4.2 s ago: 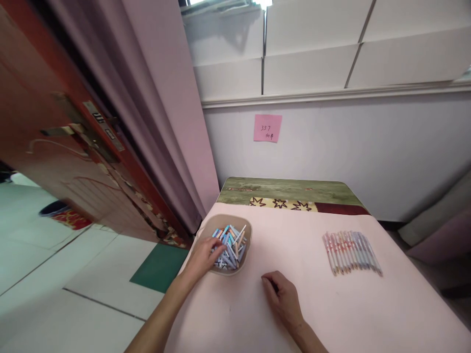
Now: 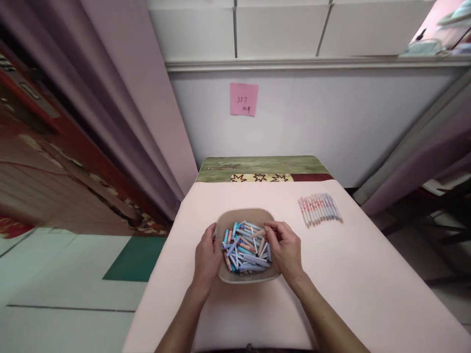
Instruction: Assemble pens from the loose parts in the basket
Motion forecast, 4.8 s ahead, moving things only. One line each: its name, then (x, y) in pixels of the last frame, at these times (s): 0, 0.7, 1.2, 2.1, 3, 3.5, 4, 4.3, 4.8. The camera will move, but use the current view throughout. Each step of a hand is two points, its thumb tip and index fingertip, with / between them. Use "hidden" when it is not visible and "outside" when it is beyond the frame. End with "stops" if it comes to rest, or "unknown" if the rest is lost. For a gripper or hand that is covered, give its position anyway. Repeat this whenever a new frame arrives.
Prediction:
cream pen barrel: hidden hidden (222, 244) (226, 244) (235, 237) (232, 244) (228, 245) (227, 246) (228, 241)
left hand: (218, 237)/(217, 224) (223, 236)/(224, 228) (225, 237)/(226, 240) (231, 240)/(230, 240) (251, 233)/(250, 238) (250, 237)/(248, 240) (244, 238)/(246, 240) (244, 239)/(244, 236) (244, 237)/(242, 241)
right hand: (270, 228)/(266, 226) (263, 224)/(259, 222) (245, 222)/(244, 224) (239, 229)/(240, 228) (258, 237)/(254, 239) (254, 253)/(252, 254) (259, 251)/(258, 254) (258, 250)/(258, 254) (250, 242)/(249, 239)

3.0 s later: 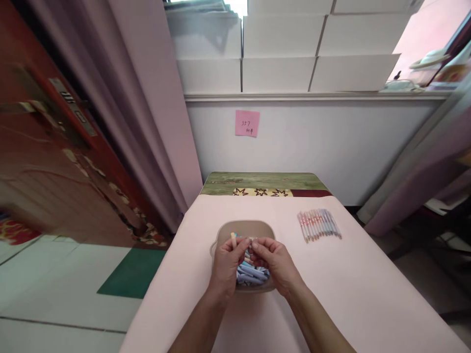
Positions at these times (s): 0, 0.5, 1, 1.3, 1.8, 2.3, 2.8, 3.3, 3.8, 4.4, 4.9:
beige plastic basket: (246, 256) (246, 256) (246, 256) (246, 256) (246, 256) (246, 256) (248, 256) (249, 256) (248, 252) (249, 237) (249, 236)
cream pen barrel: (234, 242) (232, 247) (228, 248) (227, 250) (228, 246) (235, 244) (228, 233) (233, 235) (237, 238) (244, 233) (250, 228)
left hand: (249, 238)/(248, 244) (248, 242)/(246, 245) (243, 243)/(244, 245) (242, 244)/(243, 242) (242, 242)/(241, 247) (240, 245)/(243, 246) (233, 237)/(235, 236) (237, 259)/(236, 255) (237, 239)/(240, 237) (247, 228)/(249, 231) (258, 230)/(256, 232)
right hand: (255, 242)/(252, 246) (251, 257)/(249, 258) (256, 255)/(255, 259) (255, 255)/(255, 259) (248, 247)/(247, 245) (260, 238)/(261, 240) (265, 232)/(266, 237) (270, 235)/(268, 239) (267, 238)/(267, 239) (267, 224)/(267, 226) (269, 212)/(270, 219)

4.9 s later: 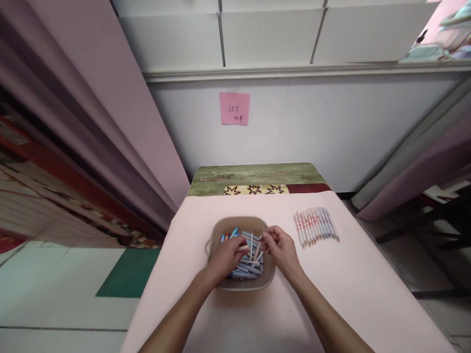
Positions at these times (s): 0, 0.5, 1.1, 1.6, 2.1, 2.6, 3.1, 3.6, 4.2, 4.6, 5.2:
cream pen barrel: (242, 248) (226, 249) (218, 247) (221, 245) (225, 247) (224, 243) (214, 246) (214, 252) (230, 255) (235, 259) (232, 257)
peach pen grip section: hidden (242, 250) (236, 244) (239, 239) (242, 244) (244, 239) (226, 236) (224, 238) (248, 252) (252, 255) (250, 256)
white pen refill: hidden hidden hidden hidden hidden hidden hidden hidden (227, 217) (227, 226) (225, 234)
left hand: (251, 251)/(249, 252) (243, 246)/(244, 245) (237, 245)/(238, 243) (240, 243)/(240, 241) (243, 245)/(243, 242) (240, 241)/(240, 239) (223, 231)/(225, 237) (219, 233)/(222, 240) (244, 242)/(248, 247) (249, 245)/(251, 252) (249, 243)/(253, 252)
right hand: (263, 233)/(265, 238) (251, 235)/(252, 237) (242, 237)/(239, 236) (256, 230)/(250, 232) (249, 242)/(244, 244) (247, 241)/(246, 238) (241, 236)/(241, 227) (250, 247)/(251, 246) (222, 215)/(228, 221) (224, 228)/(230, 232) (225, 247)/(231, 251)

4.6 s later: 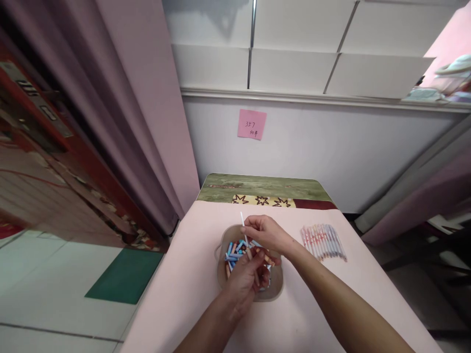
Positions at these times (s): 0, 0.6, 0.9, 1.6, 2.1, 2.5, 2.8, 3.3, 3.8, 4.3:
cream pen barrel: (252, 262) (249, 259) (249, 259) (266, 253) (266, 254) (264, 248) (266, 251) (261, 252) (259, 255) (265, 269)
peach pen grip section: (269, 260) (267, 260) (267, 258) (240, 242) (239, 241) (241, 238) (241, 237) (242, 236) (245, 239) (252, 240)
white pen refill: (244, 229) (244, 236) (244, 240) hidden hidden hidden hidden hidden hidden hidden
left hand: (267, 249)/(267, 257) (267, 246)/(268, 257) (267, 247)/(268, 255) (238, 240)/(242, 242) (247, 239)/(244, 242) (252, 238)/(248, 239) (251, 238)/(249, 240) (252, 240)/(250, 239) (254, 244)/(250, 241) (259, 246)/(256, 238)
right hand: (242, 230)/(247, 236) (245, 248)/(249, 254) (243, 249)/(246, 249) (262, 255)/(260, 251) (268, 257)/(263, 253) (266, 249)/(266, 246) (263, 254)/(266, 244) (266, 256)/(269, 261) (266, 261)/(266, 275) (264, 255)/(257, 273)

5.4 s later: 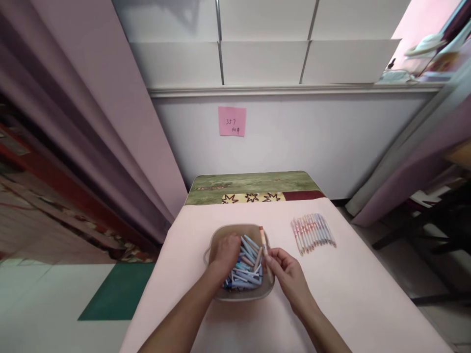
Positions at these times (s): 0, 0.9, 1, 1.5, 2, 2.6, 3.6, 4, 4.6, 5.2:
beige plastic basket: (241, 262) (241, 262) (241, 262) (241, 262) (241, 262) (241, 262) (241, 262) (241, 262) (239, 265) (249, 298)
cream pen barrel: (266, 257) (269, 265) (264, 266) (261, 269) (269, 276) (356, 284) (357, 292) stops
peach pen grip section: (263, 236) (260, 247) (254, 251) (251, 254) (260, 262) (346, 265) stops
small brown pen cap: hidden hidden (242, 240) (241, 243) (252, 251) (341, 252) (336, 253) stops
left hand: (237, 244)/(240, 246) (240, 240)/(242, 240) (240, 242)/(242, 241) (240, 247)/(243, 244) (246, 258)/(251, 247) (219, 305)/(217, 289) (206, 259)/(206, 260) (202, 267)/(203, 266) (213, 279)/(211, 262) (219, 321)/(217, 292)
right hand: (270, 254)/(266, 260) (270, 267)/(267, 268) (266, 271)/(263, 273) (263, 274)/(262, 279) (270, 280)/(270, 283) (362, 285)/(359, 286) (270, 264)/(266, 262) (228, 247)/(227, 249) (252, 249)/(250, 249) (269, 302)/(266, 296)

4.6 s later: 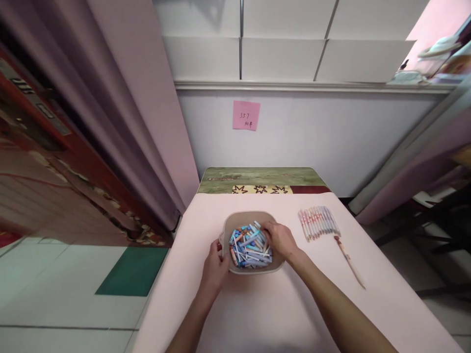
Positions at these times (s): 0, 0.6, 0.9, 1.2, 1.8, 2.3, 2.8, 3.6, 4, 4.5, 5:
beige plastic basket: (252, 243) (262, 270) stops
cream pen barrel: hidden hidden hidden (269, 244) (239, 258) (239, 257) (225, 256) (252, 265) (243, 262) (248, 270) (254, 275)
white pen refill: hidden hidden hidden hidden hidden hidden hidden (294, 275) (287, 274) (282, 282) (275, 283)
left hand: (229, 252)/(226, 240) (237, 285)/(233, 264) (229, 276)/(218, 260) (245, 262)/(247, 255) (242, 254)/(242, 253) (242, 252)/(242, 253) (230, 258)/(231, 252) (258, 267)/(257, 261) (248, 260)/(249, 265) (255, 268)/(255, 270) (261, 275)/(260, 272)
right hand: (264, 230)/(260, 231) (278, 275)/(275, 270) (283, 257)/(283, 261) (276, 251)/(267, 246) (270, 289)/(262, 292) (277, 264)/(273, 264) (278, 264)/(277, 266) (293, 260)/(289, 248) (285, 278)/(280, 271) (278, 282)/(271, 278) (285, 282)/(275, 270)

